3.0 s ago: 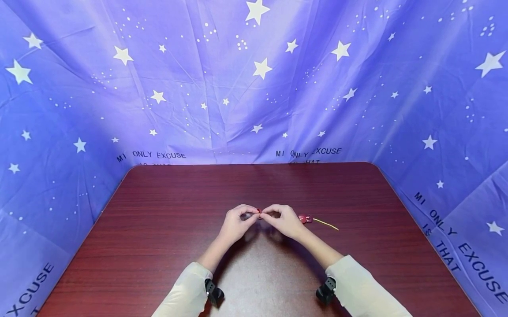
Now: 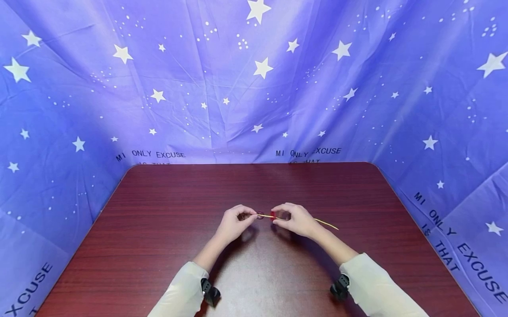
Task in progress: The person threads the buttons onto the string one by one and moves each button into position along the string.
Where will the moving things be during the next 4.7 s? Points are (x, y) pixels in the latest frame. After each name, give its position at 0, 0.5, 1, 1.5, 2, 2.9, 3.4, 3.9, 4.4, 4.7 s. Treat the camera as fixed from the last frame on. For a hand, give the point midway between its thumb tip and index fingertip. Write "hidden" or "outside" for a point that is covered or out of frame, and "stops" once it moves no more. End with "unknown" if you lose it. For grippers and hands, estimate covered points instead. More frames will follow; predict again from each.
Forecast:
red button: (273, 216) (277, 216) (280, 216) (284, 217) stops
right hand: (276, 218) (281, 218) (284, 219) (287, 219) stops

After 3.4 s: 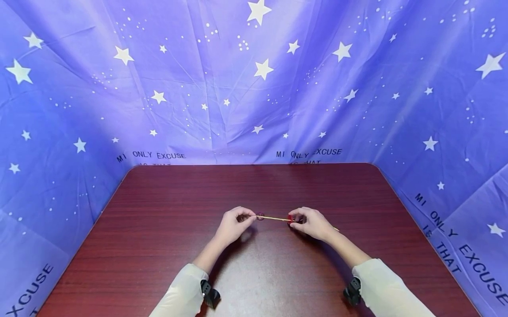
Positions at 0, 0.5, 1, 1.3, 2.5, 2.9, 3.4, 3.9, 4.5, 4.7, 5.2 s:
yellow string: (284, 220) (283, 220) (283, 220) (283, 219) (284, 219) (283, 219) (281, 220) (316, 221) stops
red button: (291, 219) (288, 218) (288, 218) (288, 218) (291, 218) (290, 218) hidden hidden (302, 219) stops
right hand: (294, 222) (291, 221) (291, 221) (291, 221) (295, 220) (294, 220) (286, 215) (272, 216) (263, 219) stops

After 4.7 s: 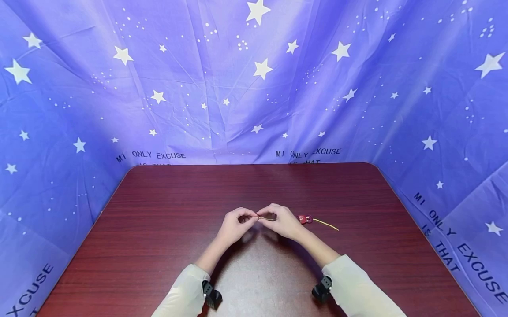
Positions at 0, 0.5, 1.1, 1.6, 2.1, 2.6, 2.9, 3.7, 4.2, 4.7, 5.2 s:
left hand: (261, 220) (260, 220) (262, 221) (262, 222) (255, 220) (248, 220) (250, 220) (253, 218) stops

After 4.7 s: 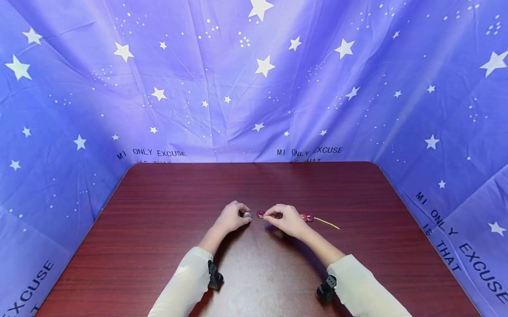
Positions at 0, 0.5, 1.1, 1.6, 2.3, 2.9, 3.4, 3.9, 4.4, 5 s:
gray-brown button: (247, 215) (247, 213) (250, 209) (252, 210) (257, 211) stops
left hand: (253, 217) (254, 214) (256, 211) (255, 212) (260, 212) (262, 213) stops

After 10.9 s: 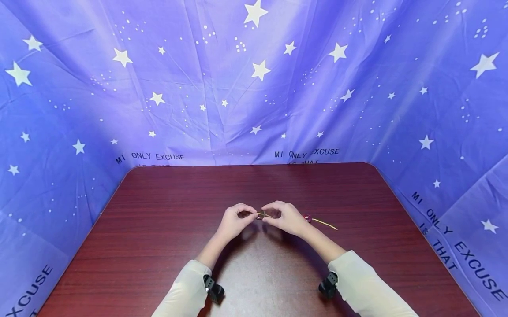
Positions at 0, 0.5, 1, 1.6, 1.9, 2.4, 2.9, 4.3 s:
yellow string: (314, 220) (315, 220) (276, 217) (278, 217) (280, 218) (276, 216) (278, 218) (280, 218)
gray-brown button: (264, 214) (266, 214) (270, 214) (274, 215) (276, 216) (279, 216) (282, 218) (284, 218)
right hand: (266, 216) (269, 216) (273, 217) (277, 218) (278, 218) (281, 219) (285, 220) (287, 221)

